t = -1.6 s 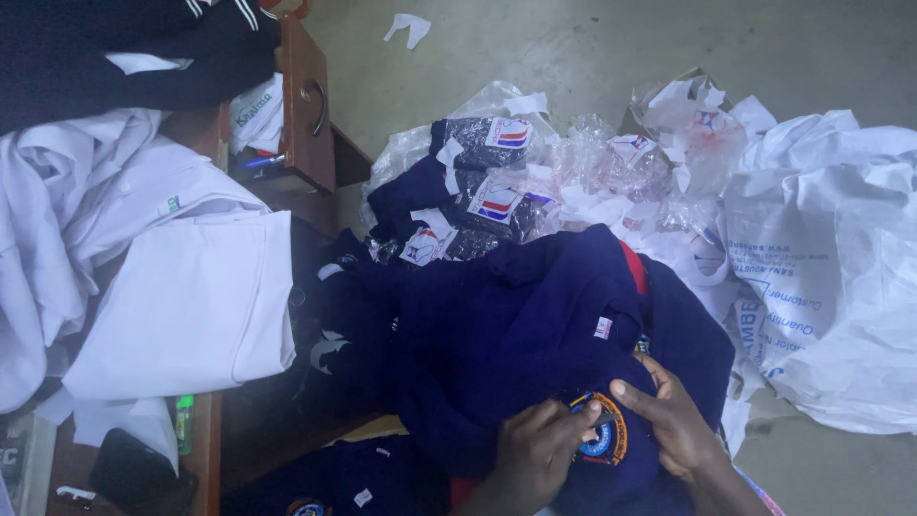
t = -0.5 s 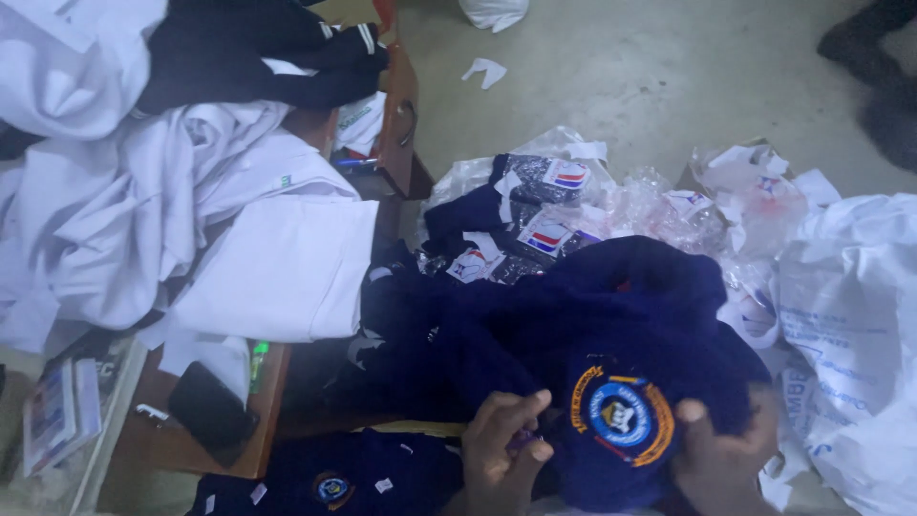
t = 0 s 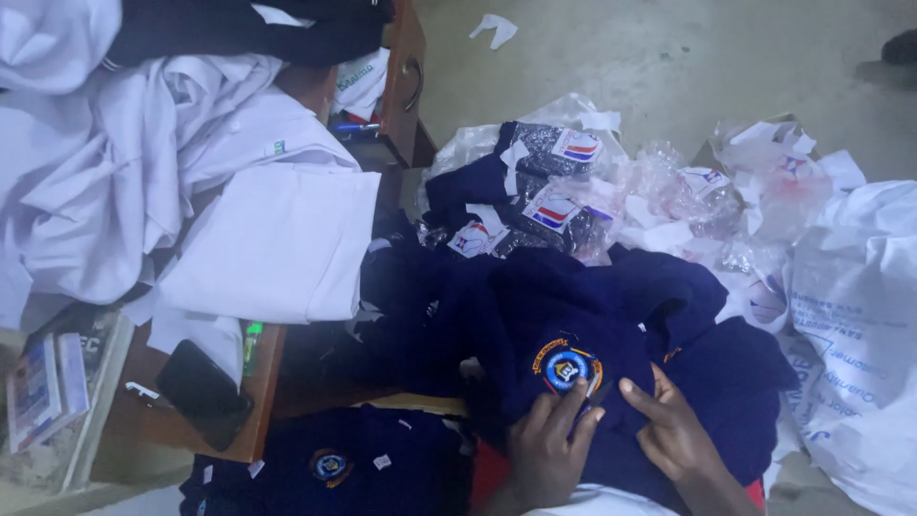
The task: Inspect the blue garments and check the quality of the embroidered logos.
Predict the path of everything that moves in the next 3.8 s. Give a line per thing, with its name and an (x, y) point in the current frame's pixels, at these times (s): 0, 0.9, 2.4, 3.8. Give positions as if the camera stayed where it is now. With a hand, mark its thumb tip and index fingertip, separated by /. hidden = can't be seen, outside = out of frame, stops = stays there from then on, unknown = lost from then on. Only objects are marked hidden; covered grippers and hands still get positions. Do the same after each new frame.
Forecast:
navy sweater with embroidered logo: (602, 365) (615, 365) (619, 362) (625, 362)
small purple thread snips: (579, 411) (604, 424) (622, 423) (620, 412)
left hand: (600, 413)/(584, 382) (622, 432)/(612, 399) (632, 438)/(628, 402) (631, 426)/(628, 389)
right hand: (622, 383)/(616, 356) (653, 399)/(635, 393) (656, 390)/(633, 385) (671, 398)/(650, 389)

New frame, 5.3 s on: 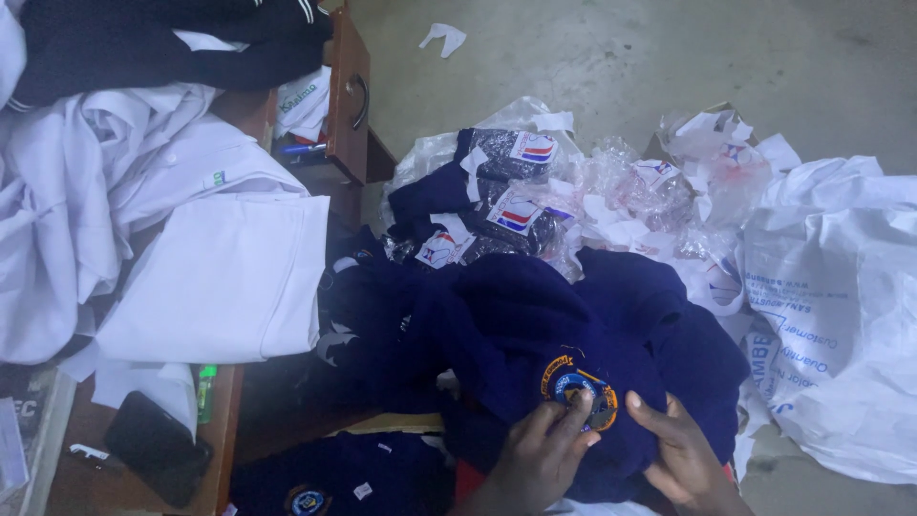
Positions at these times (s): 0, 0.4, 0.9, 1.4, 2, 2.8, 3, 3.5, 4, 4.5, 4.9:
navy sweater with embroidered logo: (580, 370) (580, 370) (580, 369) (571, 367) (557, 366) (573, 359) (564, 390) (561, 372) (570, 370) stops
small purple thread snips: (589, 420) (590, 417) (587, 413) (565, 420) (537, 429) (560, 466) outside (557, 415) (584, 447) (575, 460) (578, 461)
left hand: (596, 435)/(588, 397) (590, 429)/(586, 398) (588, 425)/(579, 396) (518, 360)/(513, 334) (549, 428)/(569, 393) (583, 485)/(599, 453) outside/(545, 511) (569, 416)/(569, 380) (602, 454)/(594, 409) (587, 464)/(582, 430) (592, 464)/(586, 430)
right hand: (624, 393)/(598, 385) (626, 394)/(602, 389) (630, 417)/(627, 405) (556, 441)/(548, 384) (615, 312)/(605, 306) (661, 448)/(678, 399) (629, 497)/(600, 429) (665, 456)/(624, 421) (634, 404)/(617, 366) (663, 395)/(646, 378) (661, 395)/(642, 376)

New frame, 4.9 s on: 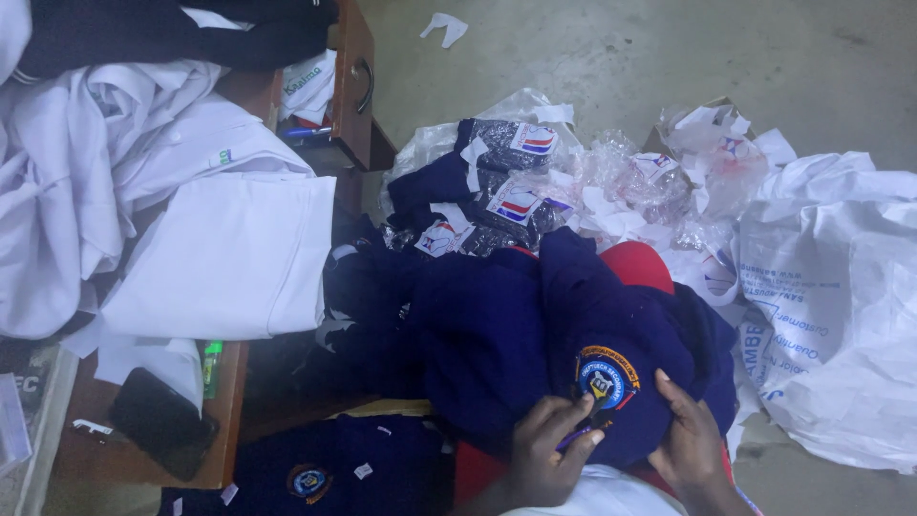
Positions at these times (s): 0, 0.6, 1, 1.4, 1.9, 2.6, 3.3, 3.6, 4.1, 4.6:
small purple thread snips: (582, 429) (594, 423) (583, 421) (585, 416) (586, 413) (581, 405) (576, 419) stops
right hand: (659, 373)/(642, 356) (639, 411)/(656, 375) (665, 376)/(649, 365) (661, 377)/(637, 359) (661, 379)/(634, 363) (638, 390)/(621, 363) (642, 424)/(632, 388) (631, 414)/(634, 387) (639, 387)/(630, 352) (620, 423)/(631, 388)

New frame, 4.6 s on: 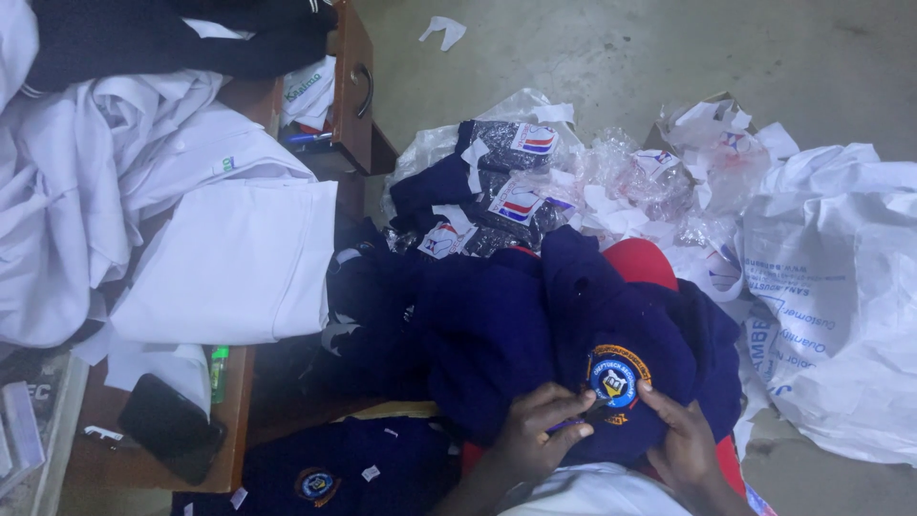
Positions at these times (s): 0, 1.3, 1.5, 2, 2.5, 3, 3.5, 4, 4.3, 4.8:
right hand: (625, 421)/(635, 385) (640, 403)/(644, 368) (628, 422)/(635, 395) (634, 399)/(637, 357) (633, 399)/(632, 351) (636, 400)/(639, 351) (632, 400)/(630, 354) (637, 398)/(632, 361) (629, 418)/(627, 392) (628, 425)/(629, 398)

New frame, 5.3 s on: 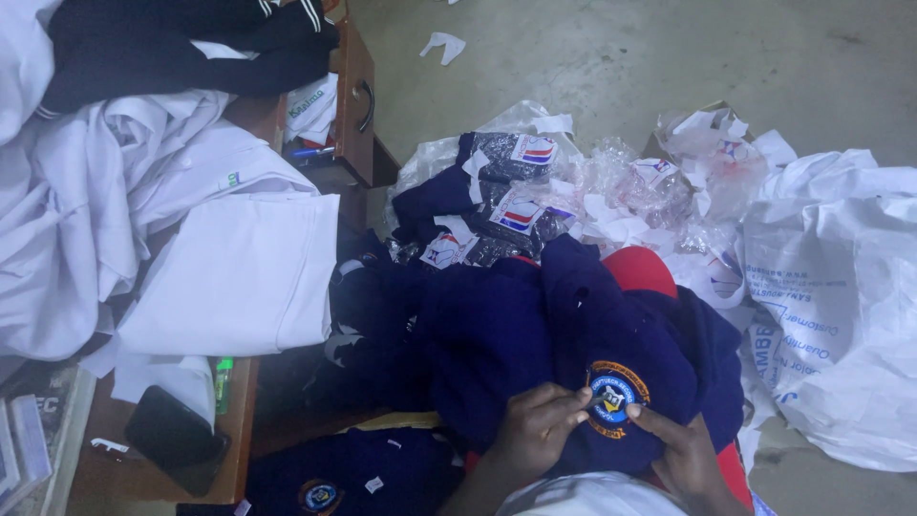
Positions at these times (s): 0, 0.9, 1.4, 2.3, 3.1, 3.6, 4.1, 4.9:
small purple thread snips: (583, 406) (580, 405) (583, 401) (579, 407) (570, 404) (565, 403) (595, 436) (613, 444)
left hand: (585, 410)/(593, 395) (588, 413)/(588, 387) (582, 410)/(589, 387) (591, 415)/(588, 390) (582, 406)/(583, 389) (587, 406)/(581, 382) (614, 443)/(607, 416) (631, 450)/(622, 416)
right hand: (629, 406)/(629, 362) (628, 406)/(626, 358) (629, 407)/(628, 367) (629, 407)/(622, 365) (628, 405)/(621, 366) (683, 380)/(647, 358) (644, 420)/(656, 374) (669, 389)/(655, 360)

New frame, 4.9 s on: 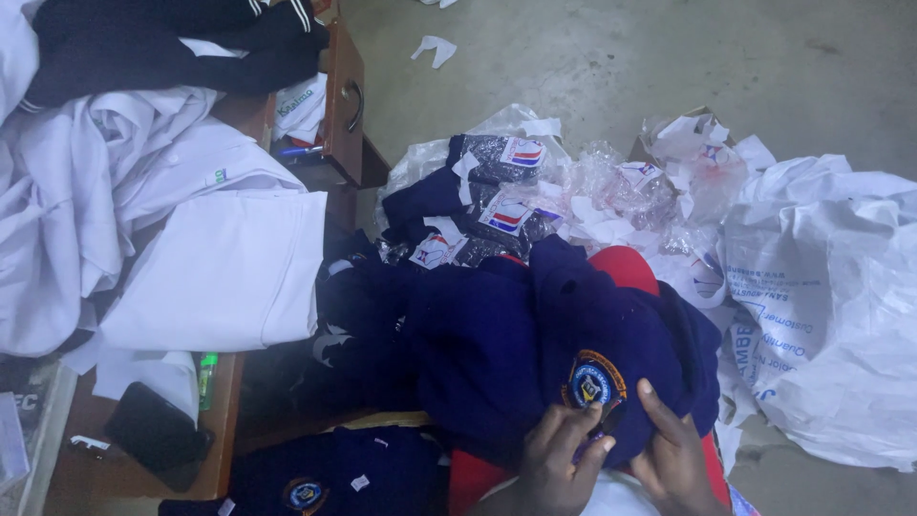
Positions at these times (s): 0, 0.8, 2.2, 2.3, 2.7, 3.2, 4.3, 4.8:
small purple thread snips: (590, 434) (592, 415) (589, 398) stops
left hand: (607, 440)/(599, 407) (598, 427)/(586, 397) (589, 405)/(592, 388) (589, 404)/(589, 387) (595, 412)/(590, 389) stops
right hand: (645, 382)/(633, 355) (652, 376)/(644, 341) (620, 391)/(606, 371) (615, 402)/(606, 372) (616, 404)/(602, 379) (621, 390)/(611, 360) stops

